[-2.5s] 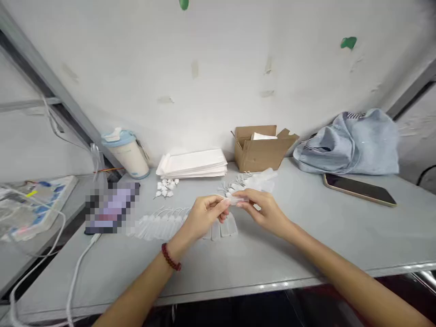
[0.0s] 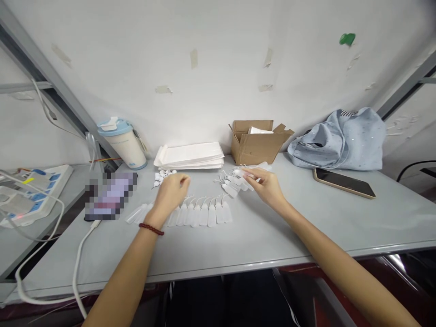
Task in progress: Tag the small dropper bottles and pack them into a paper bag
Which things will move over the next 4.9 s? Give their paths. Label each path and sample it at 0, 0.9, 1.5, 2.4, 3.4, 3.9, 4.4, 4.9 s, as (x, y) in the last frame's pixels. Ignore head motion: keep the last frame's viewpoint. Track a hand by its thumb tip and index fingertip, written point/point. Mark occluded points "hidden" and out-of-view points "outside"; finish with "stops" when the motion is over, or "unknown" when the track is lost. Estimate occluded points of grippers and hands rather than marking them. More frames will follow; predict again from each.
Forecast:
small translucent dropper bottle: (227, 213) (227, 213) (229, 207) (231, 189) (231, 196) (230, 195) (232, 194) (231, 191)
small white bottle cap: hidden hidden (206, 186) (221, 195) (225, 196) (226, 194) (226, 193) (224, 190)
left hand: (188, 178)/(191, 184) (172, 186)/(177, 180) (206, 188)/(207, 183) (224, 196)/(224, 194) (230, 197)/(228, 199) (229, 196)/(230, 197) (230, 194)/(231, 196) (226, 187)/(224, 197)
right hand: (245, 176)/(240, 172) (231, 195)/(235, 199) (230, 210)/(231, 207) (235, 186)/(229, 189) (231, 191)/(230, 192) (229, 192)/(229, 196) (232, 188)/(225, 193) (230, 191)/(228, 190)

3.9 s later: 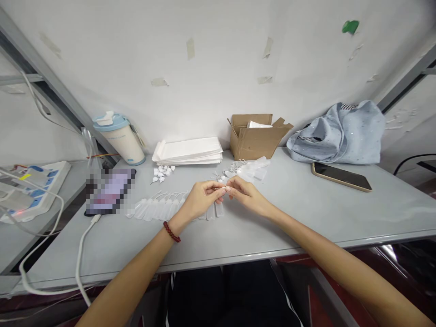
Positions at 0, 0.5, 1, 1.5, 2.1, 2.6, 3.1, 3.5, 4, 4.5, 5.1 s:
small translucent dropper bottle: (228, 190) (229, 188) (230, 186) (229, 184) (228, 186) (229, 186) (229, 186) (228, 189) (229, 188) (230, 190) (244, 172)
small white bottle cap: (224, 189) (225, 187) (222, 185) (224, 185) (222, 186) (223, 186) (222, 185) (223, 189) (224, 189) (224, 190) (235, 169)
left hand: (227, 190)/(228, 192) (228, 188)/(230, 190) (224, 182)/(222, 192) (225, 188)/(225, 186) (224, 188)/(226, 193) (225, 185)/(225, 193) (224, 185)/(222, 197) (223, 190)/(226, 195) (224, 186)/(221, 201) (226, 191)/(226, 201) (195, 175)/(198, 171)
right hand: (227, 187)/(228, 190) (230, 183)/(223, 188) (228, 186)/(226, 185) (230, 181)/(229, 188) (229, 182)/(232, 191) (229, 184)/(227, 189) (228, 187)/(229, 192) (229, 182)/(233, 197) (228, 187)/(229, 194) (230, 185)/(233, 198) (238, 172)/(235, 178)

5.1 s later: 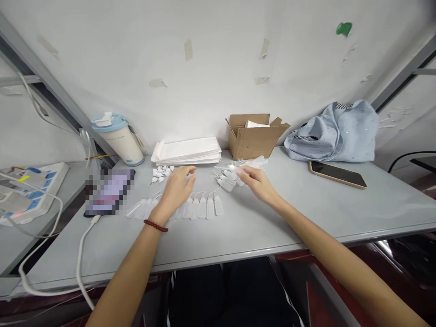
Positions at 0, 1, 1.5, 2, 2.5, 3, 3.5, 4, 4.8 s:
small translucent dropper bottle: (219, 206) (219, 206) (219, 206) (221, 207) (223, 205) (224, 189) (220, 190) (220, 190) (225, 188)
small white bottle cap: hidden hidden (191, 177) (197, 178) (200, 180) (205, 186) (211, 186) (213, 189) (219, 187)
left hand: (194, 175)/(196, 171) (174, 183)/(180, 181) (190, 179)/(198, 174) (196, 181)/(202, 176) (201, 179)/(203, 177) (211, 189)/(212, 185) (218, 187)/(217, 183) (218, 189)/(216, 191) (220, 185)/(219, 189)
right hand: (236, 171)/(233, 177) (238, 175)/(234, 177) (220, 204)/(215, 202) (218, 205)/(230, 206) (225, 208)/(234, 210) (224, 194)/(229, 197) (224, 190)/(229, 200) (225, 187)/(233, 199) (228, 179)/(230, 191)

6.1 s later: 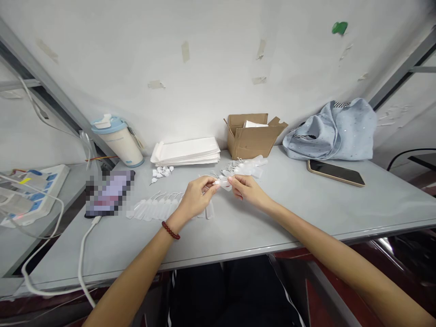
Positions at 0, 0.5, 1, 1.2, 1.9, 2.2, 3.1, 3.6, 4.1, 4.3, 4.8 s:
small translucent dropper bottle: (225, 183) (225, 183) (225, 184) (225, 184) (225, 183) (226, 185) (227, 185) (226, 186) (226, 187) (226, 187) (233, 174)
small white bottle cap: (218, 183) (219, 182) (218, 182) (219, 183) (218, 182) (218, 184) (220, 185) (220, 185) (221, 187) (220, 187) (225, 170)
left hand: (221, 185)/(220, 186) (221, 182)/(220, 193) (220, 179)/(215, 195) (221, 180)/(215, 196) (217, 179)/(216, 193) (221, 182)/(220, 190) (222, 187)/(216, 199) (221, 185)/(219, 196) (223, 187)/(220, 199) (224, 189)/(218, 202) (159, 173)/(160, 174)
right hand: (228, 176)/(232, 189) (228, 178)/(234, 191) (225, 185)/(228, 191) (226, 185)/(227, 188) (228, 181)/(231, 189) (228, 182)/(227, 186) (229, 176)/(237, 190) (225, 186)/(221, 190) (227, 182)/(240, 193) (227, 181)/(243, 191) (234, 177)/(230, 170)

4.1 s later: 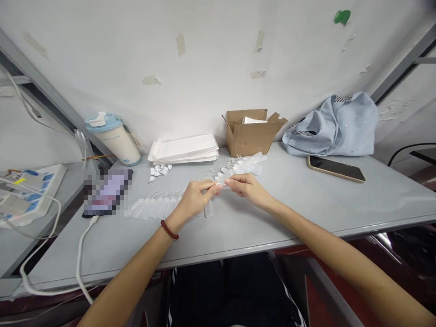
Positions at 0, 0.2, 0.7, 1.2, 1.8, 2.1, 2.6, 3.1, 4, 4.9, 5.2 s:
small translucent dropper bottle: (225, 184) (224, 185) (232, 172) (237, 170) hidden hidden hidden hidden hidden hidden hidden
small translucent dropper bottle: (208, 209) (208, 209) (208, 209) (208, 209) (208, 207) (208, 206) (220, 202) (228, 172) (224, 185) stops
small white bottle cap: (219, 184) (218, 185) (223, 168) (230, 166) hidden hidden hidden hidden hidden hidden hidden
small white bottle cap: hidden hidden hidden (157, 178) (188, 173) (191, 173) (197, 176) (207, 179) (216, 182) stops
left hand: (221, 185)/(219, 197) (222, 187)/(216, 200) (157, 171)/(158, 173) (157, 180)/(161, 179) (188, 173)/(190, 169) (190, 176)/(195, 171) (197, 178)/(201, 175) (212, 180)/(210, 177) (219, 184)/(218, 182) (221, 187)/(215, 185) (221, 184)/(216, 184)
right hand: (225, 180)/(239, 190) (225, 179)/(241, 188) (232, 174)/(228, 168) (236, 172)/(229, 165) (207, 198)/(216, 203) (210, 201)/(223, 203) (219, 203)/(219, 201) (230, 166)/(222, 165) (222, 178)/(221, 183) stops

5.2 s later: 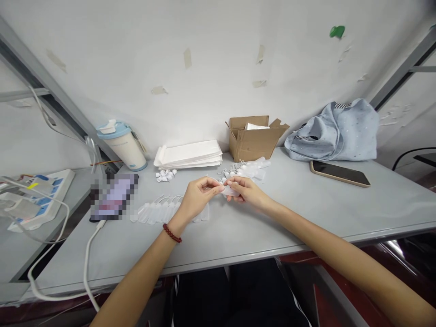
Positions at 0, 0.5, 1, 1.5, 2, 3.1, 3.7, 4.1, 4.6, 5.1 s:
small translucent dropper bottle: (231, 191) (230, 191) (230, 191) (228, 188) (227, 188) (227, 188) (230, 188) (229, 189) (239, 176) (236, 179)
small white bottle cap: (223, 189) (222, 190) (223, 190) (219, 186) (221, 185) (223, 183) (226, 187) (225, 191) (233, 175) (226, 175)
left hand: (225, 189)/(220, 188) (227, 194)/(225, 193) (225, 189)/(219, 203) (220, 182)/(216, 196) (225, 188)/(220, 191) (223, 185)/(222, 194) (227, 190)/(223, 206) (228, 195)/(222, 201) (199, 177)/(198, 186) (166, 180)/(166, 172)
right hand: (226, 182)/(226, 187) (227, 181)/(227, 187) (226, 182)/(227, 187) (223, 190)/(224, 187) (228, 182)/(231, 191) (229, 182)/(229, 188) (230, 181)/(238, 190) (228, 181)/(242, 189) (236, 170)/(236, 181) (234, 180)/(229, 173)

